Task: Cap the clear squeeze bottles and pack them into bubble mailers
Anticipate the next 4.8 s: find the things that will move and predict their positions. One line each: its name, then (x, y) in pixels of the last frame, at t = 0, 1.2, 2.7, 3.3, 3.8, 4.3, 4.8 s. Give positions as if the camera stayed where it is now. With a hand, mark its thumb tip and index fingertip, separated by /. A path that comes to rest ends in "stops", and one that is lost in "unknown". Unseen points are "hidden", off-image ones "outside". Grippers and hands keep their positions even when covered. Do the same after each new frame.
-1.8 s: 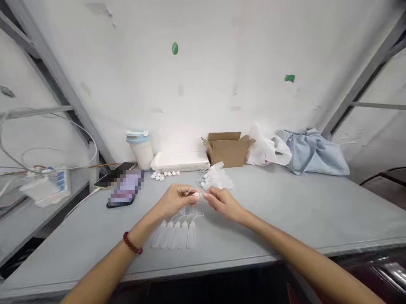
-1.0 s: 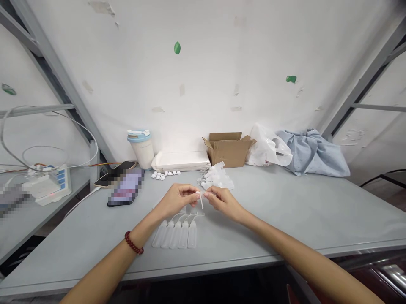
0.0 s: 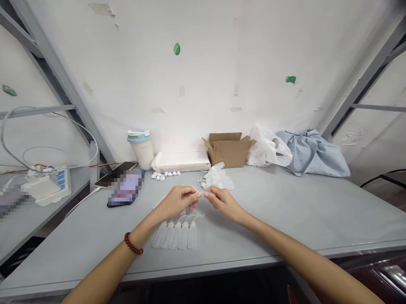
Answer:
clear squeeze bottle: (204, 195) (213, 191) (217, 194) hidden hidden hidden hidden
clear squeeze bottle: (192, 236) (192, 236) (202, 220) (199, 203) (202, 199) (202, 200) (206, 198)
small white cap: hidden hidden (175, 177) (193, 187) (195, 190) hidden hidden
left hand: (201, 195)/(199, 203) (189, 189)/(191, 190) (180, 179)/(178, 179) (195, 196)/(196, 192) (198, 195)/(196, 195) (199, 195)/(198, 198) (199, 192)/(201, 197)
right hand: (205, 192)/(208, 202) (207, 188)/(210, 197) (200, 226)/(195, 226) (204, 212)/(198, 215) (207, 198)/(204, 206) (203, 202)/(203, 209) (206, 193)/(208, 197)

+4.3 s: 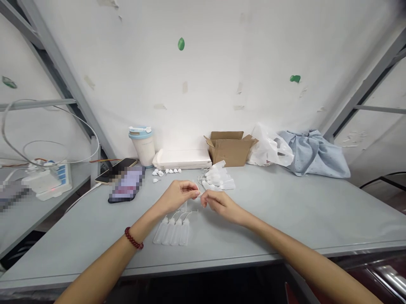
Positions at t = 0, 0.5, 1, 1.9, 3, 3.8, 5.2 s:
clear squeeze bottle: (204, 198) (208, 196) (210, 196) (209, 190) (208, 191) (207, 195) (213, 197)
left hand: (201, 192)/(200, 195) (201, 190)/(203, 194) (203, 193)/(206, 196) (203, 190)/(203, 196) (203, 191)/(200, 203) (202, 197)/(203, 201) (175, 182)/(173, 183)
right hand: (205, 199)/(205, 206) (208, 190)/(210, 195) (209, 189)/(210, 193) (208, 188)/(207, 189) (209, 189)/(206, 188) (207, 189)/(213, 202) (198, 218)/(193, 213)

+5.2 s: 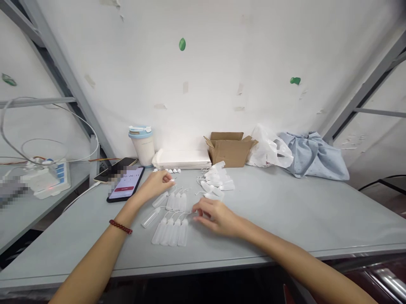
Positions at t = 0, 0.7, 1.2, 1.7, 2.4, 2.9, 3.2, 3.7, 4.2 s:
clear squeeze bottle: (183, 233) (188, 232) (201, 202) (201, 199) (201, 196) (201, 196) (207, 192) (204, 191) (204, 195)
small white cap: (173, 180) (188, 185) (191, 182) (196, 181) hidden hidden hidden hidden hidden
left hand: (174, 182)/(172, 183) (193, 187)/(187, 188) (192, 182)/(192, 181) (198, 188)/(197, 185) (197, 187)/(202, 189) (198, 187)/(196, 191) (203, 190)/(200, 191) (202, 194)/(202, 189) (200, 188)/(196, 199)
right hand: (197, 218)/(191, 214) (188, 249)/(184, 245) (200, 211)/(196, 210) (204, 208)/(202, 208) (205, 203)/(212, 197) (202, 202)/(209, 194) (203, 196)/(205, 194) (207, 186)/(204, 198) (203, 193)/(204, 200)

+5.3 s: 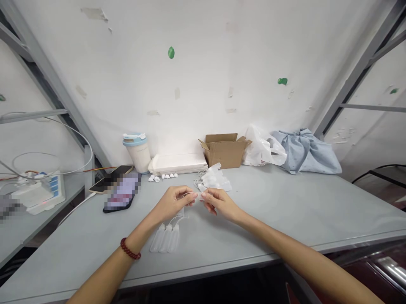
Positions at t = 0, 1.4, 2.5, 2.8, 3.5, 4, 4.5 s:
clear squeeze bottle: (202, 198) (204, 197) (205, 199) (208, 190) (214, 195) stops
clear squeeze bottle: (173, 239) (173, 239) (173, 239) (173, 239) (173, 239) (176, 238) (189, 223)
left hand: (198, 194)/(195, 203) (201, 200)/(201, 200) (204, 202)/(199, 212) (169, 183)/(173, 179) (160, 181)/(162, 179) (150, 180)/(155, 175) (156, 185)/(159, 186)
right hand: (202, 193)/(206, 204) (203, 189)/(207, 204) (203, 191)/(210, 204) (206, 187)/(205, 189) (191, 234)/(179, 222) (182, 253)/(174, 241) (189, 238)/(186, 231)

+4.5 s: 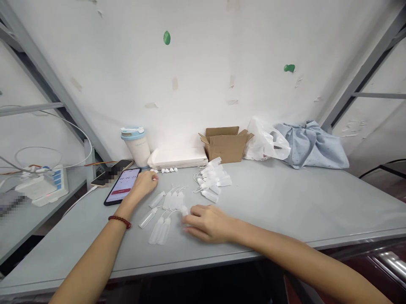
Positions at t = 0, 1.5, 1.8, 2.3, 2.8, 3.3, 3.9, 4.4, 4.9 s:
clear squeeze bottle: (187, 217) (193, 195) (194, 196) (195, 195) (196, 193) (195, 193) (196, 193) (196, 192) (198, 189)
left hand: (155, 180)/(158, 180) (192, 186)/(193, 183) (191, 187)/(193, 182) (189, 186)/(192, 179) (192, 185)/(193, 182) (191, 186)/(191, 177) (193, 189)/(193, 178) (194, 184)/(194, 186) (193, 190)/(192, 195)
right hand: (186, 231)/(184, 224) (196, 200)/(204, 196) (197, 200)/(204, 195) (199, 196)/(205, 193) (197, 198)/(200, 191) (198, 196)/(203, 193) (195, 202)/(200, 194) (196, 197)/(204, 188) (201, 190)/(198, 185)

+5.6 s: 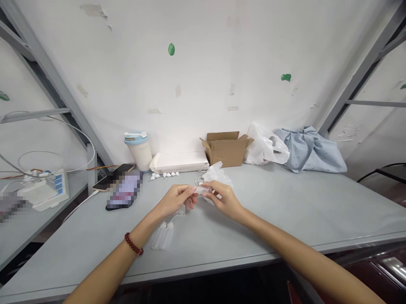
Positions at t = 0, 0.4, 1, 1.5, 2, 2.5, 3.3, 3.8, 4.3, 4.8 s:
clear squeeze bottle: (203, 191) (204, 192) (205, 193) (205, 196) (209, 191) (213, 193) stops
left hand: (197, 187)/(197, 199) (200, 195)/(200, 201) (200, 190)/(193, 204) (201, 199)/(196, 203) (192, 188)/(192, 184) (168, 173)/(170, 174) (155, 181)/(163, 176) (157, 182)/(162, 177) (160, 181)/(165, 179) (162, 184)/(164, 186)
right hand: (204, 193)/(199, 187) (205, 188)/(201, 192) (203, 191)/(201, 194) (205, 191)/(215, 199) (209, 183)/(211, 192) (212, 190)/(209, 185) (213, 206)/(202, 208) unknown

